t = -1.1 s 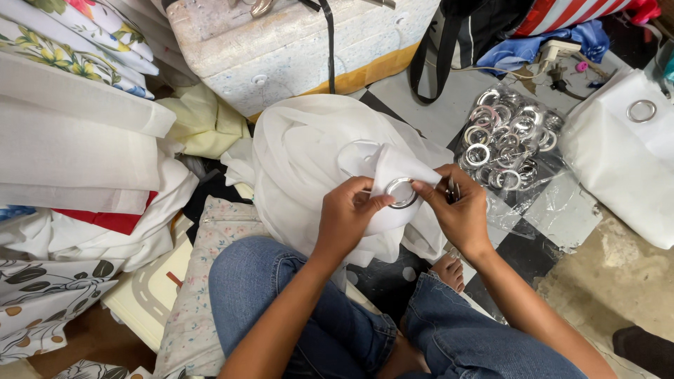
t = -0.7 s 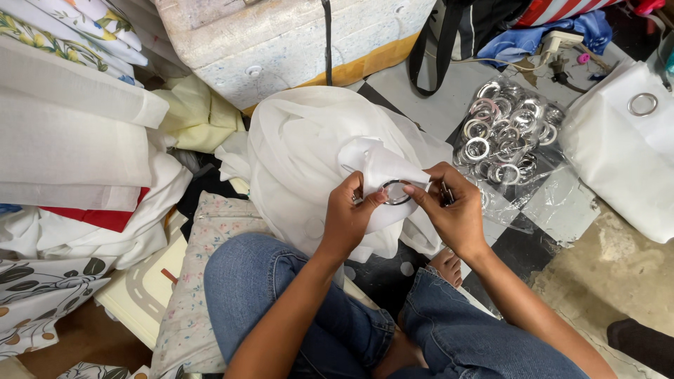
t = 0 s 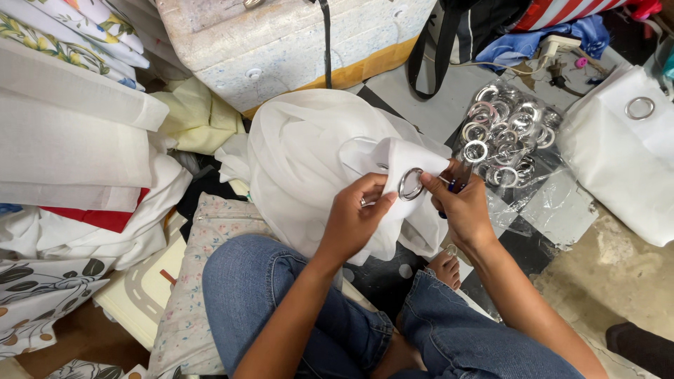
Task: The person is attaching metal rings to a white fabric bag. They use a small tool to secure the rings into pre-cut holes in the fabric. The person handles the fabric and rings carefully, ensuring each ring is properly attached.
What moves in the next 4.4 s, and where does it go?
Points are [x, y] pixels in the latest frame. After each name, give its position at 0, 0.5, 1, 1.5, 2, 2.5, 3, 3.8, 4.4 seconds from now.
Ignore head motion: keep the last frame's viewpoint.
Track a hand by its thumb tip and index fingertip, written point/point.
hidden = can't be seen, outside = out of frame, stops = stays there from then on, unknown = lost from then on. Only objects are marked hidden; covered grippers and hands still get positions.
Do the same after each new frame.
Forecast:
white sheer fabric: [339, 168] [326, 169] [308, 171] [313, 173] [315, 171] [308, 171] [305, 172] [308, 174] [321, 173]
silver metal grommet ring: [412, 184] [422, 168] [425, 153] [432, 155] [435, 157] [426, 159] [419, 155] [421, 148] [416, 156]
small blue-handled scissors: [456, 181] [479, 157] hidden hidden hidden hidden hidden hidden [487, 173]
left hand: [396, 195]/[397, 183] [408, 180]/[407, 165] [421, 171]/[428, 156] [425, 180]/[416, 156] [422, 168]/[429, 182] [410, 176]/[412, 184] [410, 179]/[408, 184] [414, 177]/[413, 179] [402, 167]/[402, 169]
right hand: [422, 173]/[429, 176] [478, 157]/[483, 148] [442, 177]/[444, 181] [439, 179]/[438, 161] [438, 181]/[437, 157] [433, 183]/[434, 160] [428, 178]/[426, 161] [427, 172]/[419, 156] [462, 162]/[458, 159]

